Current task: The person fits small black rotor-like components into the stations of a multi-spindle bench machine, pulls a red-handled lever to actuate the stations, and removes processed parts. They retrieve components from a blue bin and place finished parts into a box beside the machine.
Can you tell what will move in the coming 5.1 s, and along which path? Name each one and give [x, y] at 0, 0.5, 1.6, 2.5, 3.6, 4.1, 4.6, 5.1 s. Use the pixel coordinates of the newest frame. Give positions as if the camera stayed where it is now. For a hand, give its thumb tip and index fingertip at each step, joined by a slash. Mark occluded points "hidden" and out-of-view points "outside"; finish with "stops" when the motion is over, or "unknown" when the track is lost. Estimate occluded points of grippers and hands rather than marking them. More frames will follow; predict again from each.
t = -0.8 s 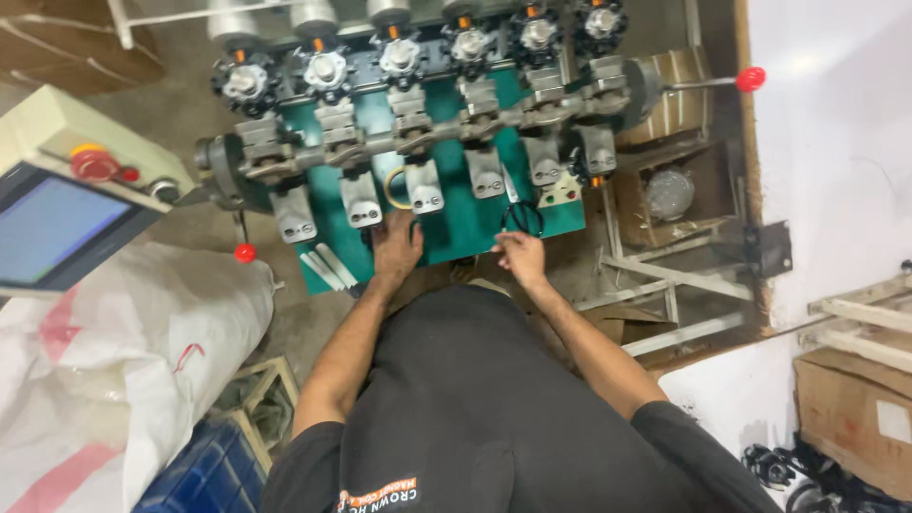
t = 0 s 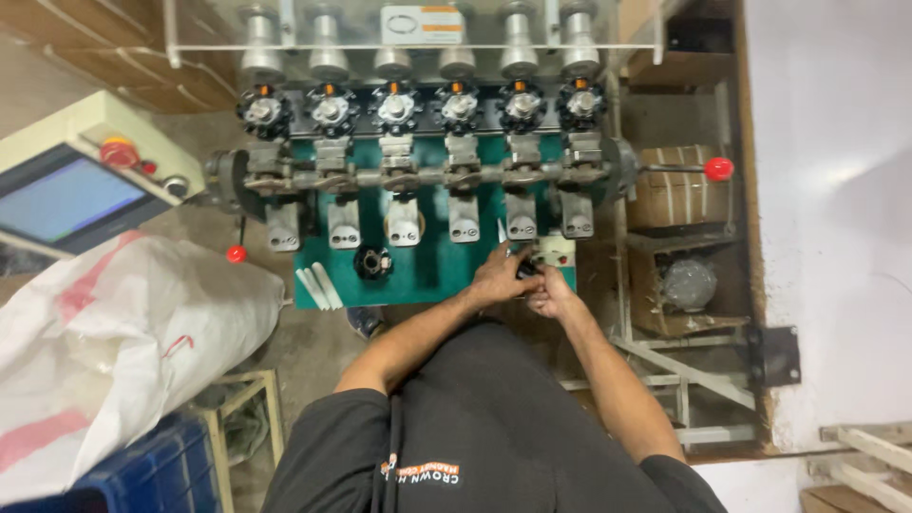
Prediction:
black stator with copper coil: [529, 266] [412, 276] [375, 250] [372, 265] [300, 307] [282, 351] [291, 316] [312, 303]
left hand: [542, 279]/[538, 245] [409, 261]/[417, 260] [382, 244]/[384, 233] [378, 258]/[376, 244] [300, 300]/[302, 296] [284, 343]/[285, 339] [310, 313]/[294, 292] [337, 311]/[314, 273]
right hand: [528, 257]/[526, 271] [454, 279]/[452, 274] [396, 257]/[389, 252] [467, 130]/[457, 129] [386, 303]/[394, 312] [327, 296]/[329, 300] [351, 303]/[362, 307] [358, 303]/[348, 275]

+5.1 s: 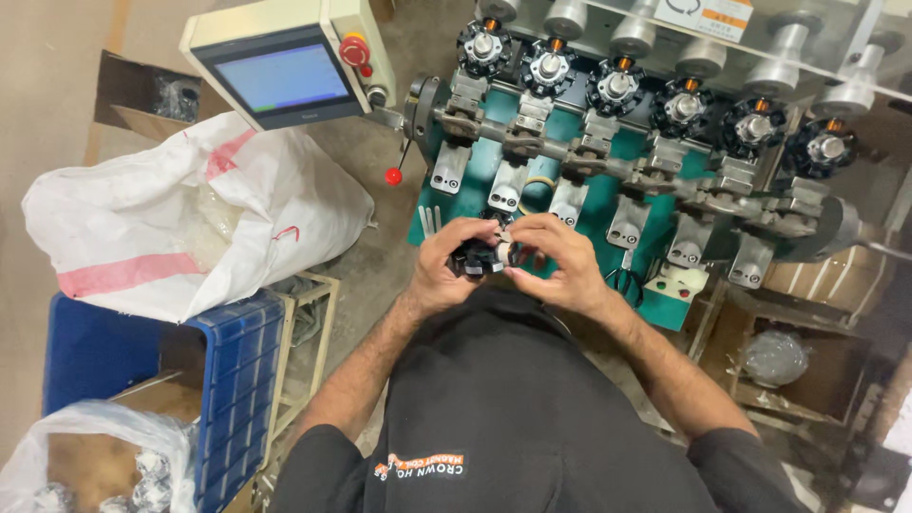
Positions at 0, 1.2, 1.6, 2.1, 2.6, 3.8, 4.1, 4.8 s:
black stator with copper coil: [477, 254] [577, 328] outside outside outside outside outside hidden
black ring-shaped stator: hidden [589, 314] outside outside outside outside outside hidden
left hand: [489, 267]/[490, 226] [531, 280]/[534, 278] [546, 262]/[545, 263] [593, 263]/[589, 261] [444, 251]/[443, 262] [185, 449]/[193, 442] [194, 404]/[165, 414] [238, 385]/[232, 396]
right hand: [515, 269]/[519, 239] [595, 309]/[580, 307] outside outside [627, 312]/[621, 307] [310, 328]/[315, 328] [265, 356]/[271, 355] [180, 334]/[187, 336]

